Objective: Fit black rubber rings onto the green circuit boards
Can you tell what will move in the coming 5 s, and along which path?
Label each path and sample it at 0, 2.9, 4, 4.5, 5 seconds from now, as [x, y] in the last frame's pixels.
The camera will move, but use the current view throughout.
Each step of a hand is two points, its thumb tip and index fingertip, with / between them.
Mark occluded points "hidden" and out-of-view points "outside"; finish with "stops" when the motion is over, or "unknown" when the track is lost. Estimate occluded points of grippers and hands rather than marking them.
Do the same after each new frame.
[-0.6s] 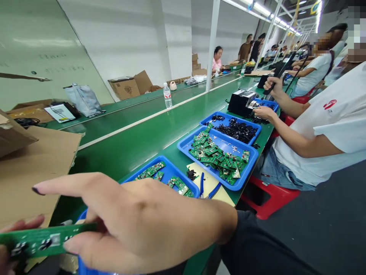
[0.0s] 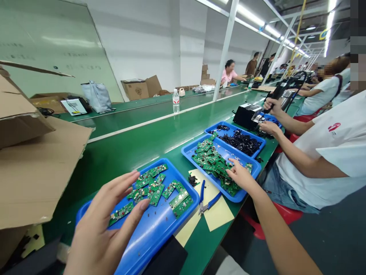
left hand: [143, 202]/[139, 177] [164, 197]/[164, 188] unknown
right hand: [228, 168]/[226, 157] [189, 188]/[187, 192] [185, 173]/[186, 168] unknown

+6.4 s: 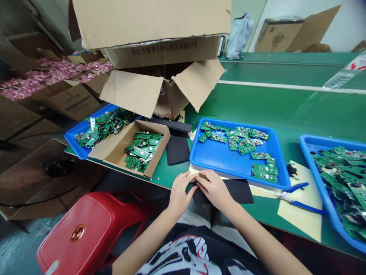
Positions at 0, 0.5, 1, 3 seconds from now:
black foam sheet: [223, 192] [216, 190] [211, 189] [205, 181]
left hand: [193, 185]/[197, 175] [188, 182]/[194, 175] [188, 182]/[191, 176] [197, 177]/[203, 172]
right hand: [199, 182]/[193, 180] [199, 185]/[190, 183] [196, 183]/[191, 182] outside

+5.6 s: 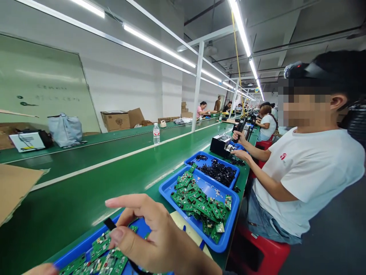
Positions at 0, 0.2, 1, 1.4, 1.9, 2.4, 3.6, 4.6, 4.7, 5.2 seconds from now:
thin black rubber strip: [124, 248] [115, 250] outside outside outside outside outside [125, 235] [101, 230] [101, 236]
right hand: [110, 241]/[103, 207] [109, 250]/[96, 213] [109, 274]/outside outside [114, 269]/outside [112, 269]/outside [112, 265]/outside [129, 235]/[113, 232] [130, 235]/[114, 237] outside/[92, 273]

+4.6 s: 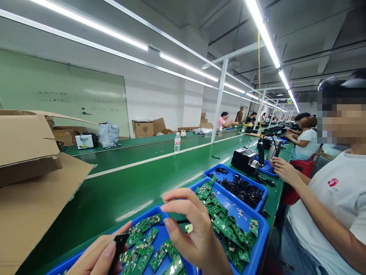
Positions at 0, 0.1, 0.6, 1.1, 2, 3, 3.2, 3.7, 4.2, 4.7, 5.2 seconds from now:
thin black rubber strip: [166, 222] [150, 212] [146, 219] [154, 211] outside outside outside [157, 252] [161, 245] [142, 246] [150, 244]
green circuit board: hidden hidden hidden [129, 249] [75, 266] [123, 268] [123, 265] outside [128, 271] outside [123, 270]
right hand: [168, 222]/[159, 216] [169, 222]/[159, 220] [128, 254]/[138, 247] [144, 246]/[132, 252] unknown

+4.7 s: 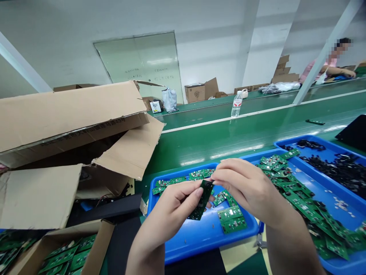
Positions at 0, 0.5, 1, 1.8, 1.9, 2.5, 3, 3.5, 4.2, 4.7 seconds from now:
thin black rubber strip: [213, 181] [221, 182] [215, 189] [219, 219] [221, 219] [231, 233] [233, 237] [227, 233] [222, 145] [202, 138]
green circuit board: [201, 199] [201, 190] [200, 191] [202, 189] [202, 189] [204, 186] [200, 183] [201, 186] [197, 190] [203, 184]
left hand: [205, 189]/[217, 205] [201, 195]/[210, 177] [199, 188]/[208, 174] [194, 187]/[200, 178] [194, 186]/[200, 178] [207, 198]/[205, 173] [199, 183]/[201, 168] [204, 195]/[208, 169] [197, 182]/[214, 185] [210, 182]/[219, 182]
right hand: [218, 178]/[214, 186] [218, 184]/[211, 166] [217, 187]/[210, 192] [209, 190]/[210, 201] [210, 191]/[212, 201] [206, 193]/[214, 201] [205, 187]/[213, 198] [202, 191]/[211, 198] [225, 165]/[228, 147] [209, 173]/[220, 139]

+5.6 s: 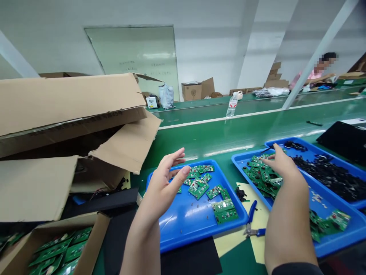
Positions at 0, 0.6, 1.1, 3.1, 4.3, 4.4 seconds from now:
thin black rubber strip: [265, 150] [195, 148] [195, 139] hidden [207, 172] [203, 172]
green circuit board: hidden [205, 175] [203, 165] hidden [193, 181] [194, 182]
left hand: [188, 166]/[184, 150] [184, 166]/[178, 149] [195, 171]/[187, 153] unknown
right hand: [262, 158]/[270, 143] [206, 174]/[201, 151] [202, 162]/[207, 137] [212, 164]/[197, 162] [212, 174]/[209, 180] [209, 175]/[206, 181]

